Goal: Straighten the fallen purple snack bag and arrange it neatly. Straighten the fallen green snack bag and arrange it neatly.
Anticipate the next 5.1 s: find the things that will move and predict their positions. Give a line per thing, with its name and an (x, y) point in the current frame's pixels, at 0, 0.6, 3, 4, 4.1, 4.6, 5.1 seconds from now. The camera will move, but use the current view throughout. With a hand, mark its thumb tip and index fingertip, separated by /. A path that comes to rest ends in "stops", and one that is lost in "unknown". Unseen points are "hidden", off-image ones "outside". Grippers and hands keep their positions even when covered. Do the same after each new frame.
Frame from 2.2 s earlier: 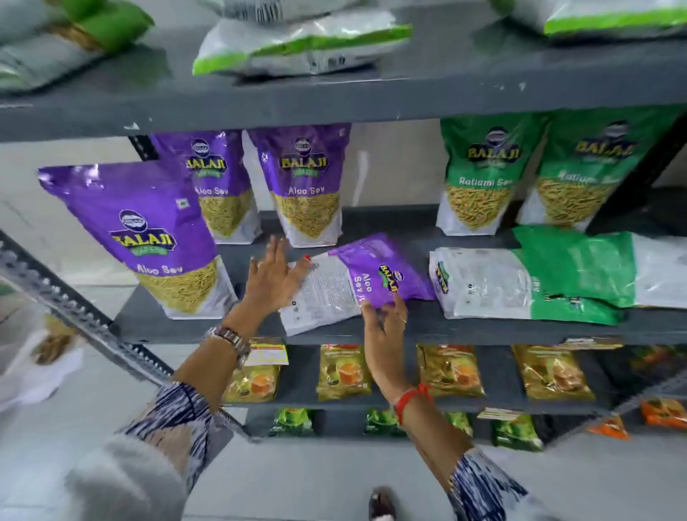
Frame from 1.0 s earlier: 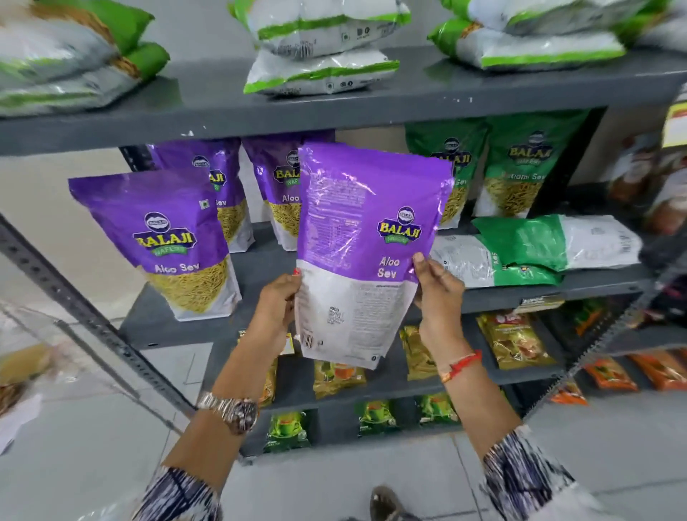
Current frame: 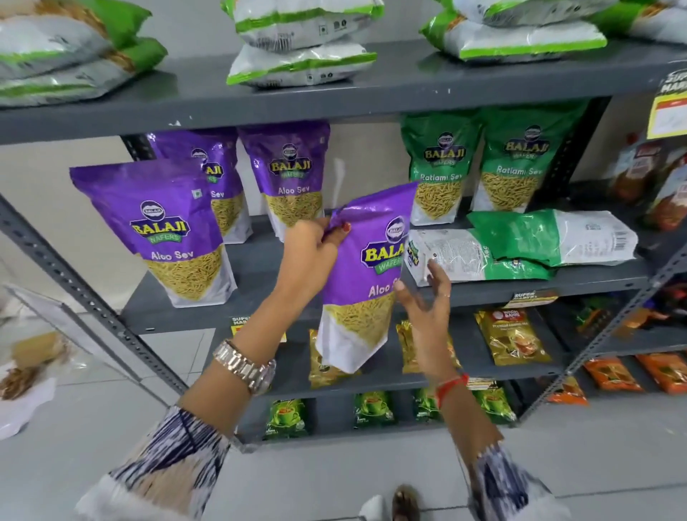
purple Balaji Aloo Sev bag: (365, 274) (369, 245) (280, 239) stops
green Balaji Ratlami Sev bag: (472, 258) (472, 258) (480, 251) (431, 251) (435, 248) (450, 239) (469, 259)
left hand: (345, 223)/(336, 248) (319, 235)/(324, 241) (456, 225)/(445, 235) (382, 270)/(389, 266) (382, 267)/(388, 264) (413, 245)/(421, 256) (432, 227)/(436, 230)
right hand: (396, 283)/(420, 262) (383, 274)/(389, 256) (479, 281)/(481, 281) (475, 264)/(475, 257) (480, 259)/(483, 252) (466, 268)/(449, 250) (453, 269)/(452, 272)

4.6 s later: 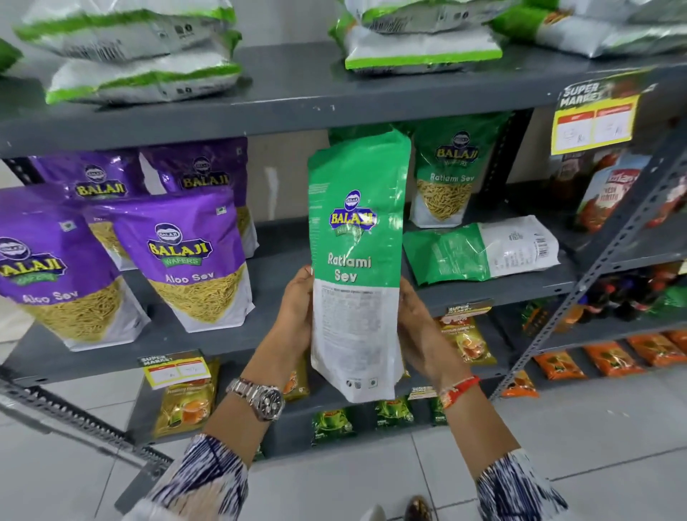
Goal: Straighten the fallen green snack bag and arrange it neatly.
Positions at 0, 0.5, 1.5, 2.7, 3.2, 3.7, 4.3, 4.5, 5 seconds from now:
green Balaji Ratlami Sev bag: (357, 269) (376, 292) (381, 288) (368, 221) stops
green Balaji Ratlami Sev bag: (480, 250) (480, 250) (480, 250) (480, 250) (480, 250) (478, 258) (501, 250) (516, 254) (523, 241)
left hand: (330, 269)/(341, 281) (343, 253)/(348, 256) (325, 270)/(338, 272) (320, 255)/(332, 258) (438, 284)/(435, 288) (471, 267)/(451, 277) (450, 259)/(452, 263) (465, 252)/(464, 267) (557, 233)/(498, 225)
right hand: (375, 301)/(369, 273) (367, 299)/(377, 295) (403, 319)/(411, 300) (386, 256)/(391, 232) (475, 212)/(462, 209) (463, 233)/(466, 236) (528, 241)/(527, 239) (553, 264)/(549, 264) (538, 273)/(534, 271)

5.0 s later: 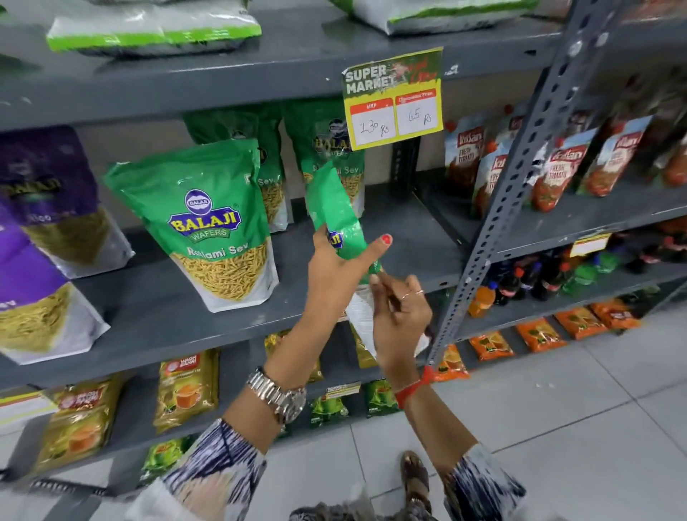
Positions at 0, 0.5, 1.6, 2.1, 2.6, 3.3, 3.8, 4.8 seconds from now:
green Balaji Ratlami Sev bag: (207, 228) (207, 228) (207, 228) (207, 228) (207, 228) (207, 228) (207, 228) (254, 229)
green Balaji Ratlami Sev bag: (346, 247) (358, 274) (353, 251) (359, 231) (364, 208) (364, 207) (376, 231) (376, 231)
left hand: (383, 235)/(342, 226) (340, 234)/(351, 242) (310, 204)/(315, 210) (318, 191)/(333, 192) (325, 174)/(336, 185) (360, 257)/(343, 232) (243, 275)/(242, 273) (226, 251)/(226, 241)
right hand: (376, 278)/(374, 276) (363, 287)/(359, 285) (406, 234)/(388, 241) (406, 234)/(395, 228) (407, 211)/(397, 206) (394, 212)/(385, 216) (327, 264)/(333, 258) (285, 237)/(295, 237)

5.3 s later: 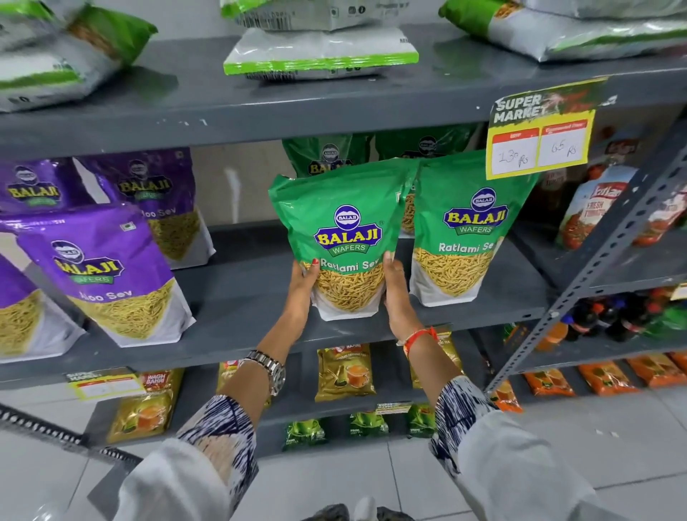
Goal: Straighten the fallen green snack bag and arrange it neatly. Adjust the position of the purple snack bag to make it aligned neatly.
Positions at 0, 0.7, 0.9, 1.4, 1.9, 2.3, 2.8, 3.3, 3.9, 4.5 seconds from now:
purple Balaji Aloo Sev bag: (107, 276) (107, 276) (121, 275) (92, 273) (104, 270) (101, 272) (114, 273) (95, 274) stops
purple Balaji Aloo Sev bag: (27, 317) (27, 317) (27, 317) (27, 317) (27, 317) (27, 317) (27, 317) (27, 317) outside outside
left hand: (319, 263)/(314, 250) (89, 322)/(85, 315) (71, 304)/(63, 292) (61, 279)/(65, 277) (64, 288)/(77, 286) (88, 298)/(107, 295) (91, 297)/(110, 294) (52, 343)/(65, 329) outside outside
right hand: (381, 249)/(377, 253) (206, 308)/(216, 297) (122, 252)/(154, 228) outside/(13, 199) (32, 200)/(51, 179) (103, 289)/(157, 281) (162, 291)/(175, 287) (139, 337)/(152, 334) outside/(58, 290) outside/(35, 300)

